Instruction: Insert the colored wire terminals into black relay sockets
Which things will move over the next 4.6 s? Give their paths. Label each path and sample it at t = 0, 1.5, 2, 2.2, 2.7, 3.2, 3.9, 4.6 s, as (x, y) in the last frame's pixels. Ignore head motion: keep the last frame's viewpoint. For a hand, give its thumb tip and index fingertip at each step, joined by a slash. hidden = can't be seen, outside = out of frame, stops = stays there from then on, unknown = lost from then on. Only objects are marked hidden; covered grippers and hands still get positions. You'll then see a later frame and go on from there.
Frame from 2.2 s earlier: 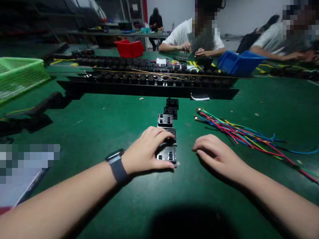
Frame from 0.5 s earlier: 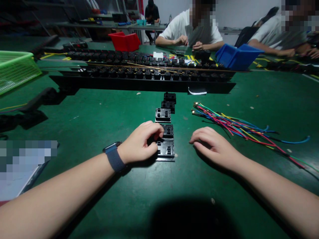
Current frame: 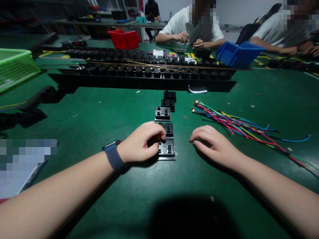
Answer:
black relay socket: (167, 129) hidden hidden hidden (160, 129) stops
bundle of colored wires: (234, 125) (221, 136) (214, 135) (215, 133) (219, 132) (215, 132) (215, 130) (215, 134)
left hand: (157, 145)/(163, 143) (183, 149)/(181, 137) (172, 141)/(173, 137) (171, 136)/(172, 131) (157, 138)/(160, 128) (158, 144)/(158, 139) (162, 152)/(160, 142) (162, 153)/(160, 143)
right hand: (195, 143)/(191, 144) (201, 138)/(196, 126) (190, 137)/(189, 122) (188, 138)/(186, 128) (192, 136)/(186, 130) (190, 142)/(184, 137) (193, 135)/(190, 127) (201, 134)/(195, 122)

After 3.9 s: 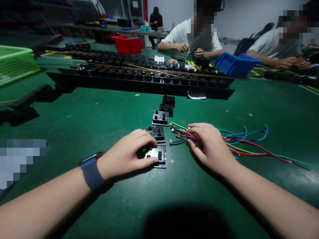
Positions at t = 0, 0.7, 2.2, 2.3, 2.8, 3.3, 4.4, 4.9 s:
black relay socket: (156, 133) (156, 133) (164, 128) (164, 124) stops
black relay socket: (160, 118) (160, 118) (163, 113) stops
bundle of colored wires: (214, 138) (214, 141) (221, 138) (221, 138) (219, 137) (217, 138) stops
left hand: (158, 159)/(157, 148) (158, 160)/(156, 149) (156, 131)/(158, 131) (157, 132)/(161, 128) (164, 151)/(166, 147) (167, 170)/(166, 152) (167, 161)/(164, 151) (167, 160)/(164, 151)
right hand: (191, 142)/(188, 134) (200, 141)/(194, 128) (186, 147)/(187, 139) (188, 145)/(188, 139) (194, 139)/(192, 138) (194, 140)/(191, 137) (190, 142)/(192, 145) (195, 141)/(189, 138)

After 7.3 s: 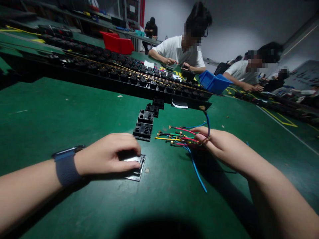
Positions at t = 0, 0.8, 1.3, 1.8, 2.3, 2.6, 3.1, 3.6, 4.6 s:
red wire with brass terminal: hidden hidden hidden hidden hidden hidden (192, 148) (196, 146) (225, 152)
red wire with brass terminal: hidden hidden hidden (197, 138) (184, 171) stops
short blue wire with terminal: (208, 121) (194, 127) stops
right hand: (194, 139)/(188, 135) (199, 151)/(195, 155) (199, 135)/(196, 125) (196, 142)/(201, 145) (188, 149)/(189, 151) (189, 143)/(192, 149) (193, 150)/(193, 151) (192, 145)/(192, 148) (215, 124)/(214, 134)

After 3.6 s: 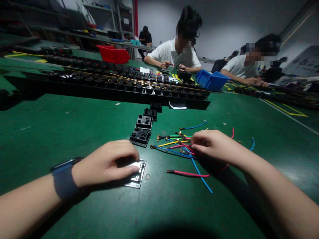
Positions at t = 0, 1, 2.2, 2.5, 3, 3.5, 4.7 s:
black relay socket: (133, 173) (131, 173) (139, 171) (144, 171) (151, 172) stops
red wire with brass terminal: (197, 147) (223, 152) (182, 163) (174, 171) (176, 173) (182, 165) (171, 178)
left hand: (137, 167)/(137, 164) (139, 169)/(138, 164) (135, 172)/(146, 161) (136, 174)/(147, 159) (146, 180)/(150, 164) stops
right hand: (193, 146)/(193, 150) (210, 123)/(211, 134) (175, 162)/(181, 163) (167, 174)/(171, 171) (168, 169)/(167, 179) (179, 167)/(171, 165) (169, 182)/(163, 180)

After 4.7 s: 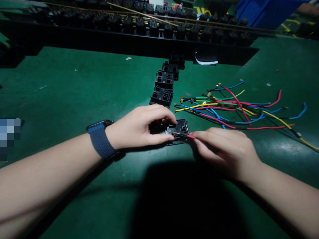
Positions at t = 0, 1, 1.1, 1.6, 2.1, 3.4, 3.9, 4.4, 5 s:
left hand: (174, 139)/(176, 125) (172, 136)/(176, 136) (171, 136)/(175, 136) (171, 136)/(175, 137) (172, 137)/(175, 136) (170, 135)/(174, 137) stops

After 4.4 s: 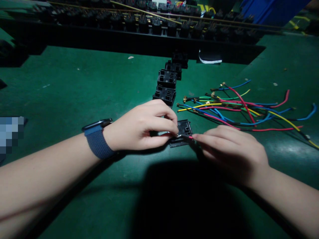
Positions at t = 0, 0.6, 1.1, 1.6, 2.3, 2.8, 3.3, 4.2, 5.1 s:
black relay socket: (180, 133) (180, 133) (180, 133) (181, 135) (182, 136) (183, 137) (182, 137) (183, 136) (181, 140)
red wire with brass terminal: (200, 140) (199, 140) (198, 141) (194, 149) (194, 156) (195, 157) (193, 161) (194, 162) (193, 168)
left hand: (170, 134)/(176, 139) (171, 134)/(176, 138) (173, 135)/(176, 130) (177, 145)/(182, 125) (177, 147)/(180, 129) (177, 147)/(182, 127) (169, 145)/(187, 126) (172, 149)/(191, 126) (165, 148)/(191, 131)
right hand: (202, 146)/(192, 141) (201, 147)/(191, 141) (199, 148)/(191, 142) (195, 152)/(189, 150) (193, 149)/(192, 130) (194, 150)/(191, 131) (196, 147)/(193, 130) (197, 146)/(191, 131) (199, 145)/(189, 137)

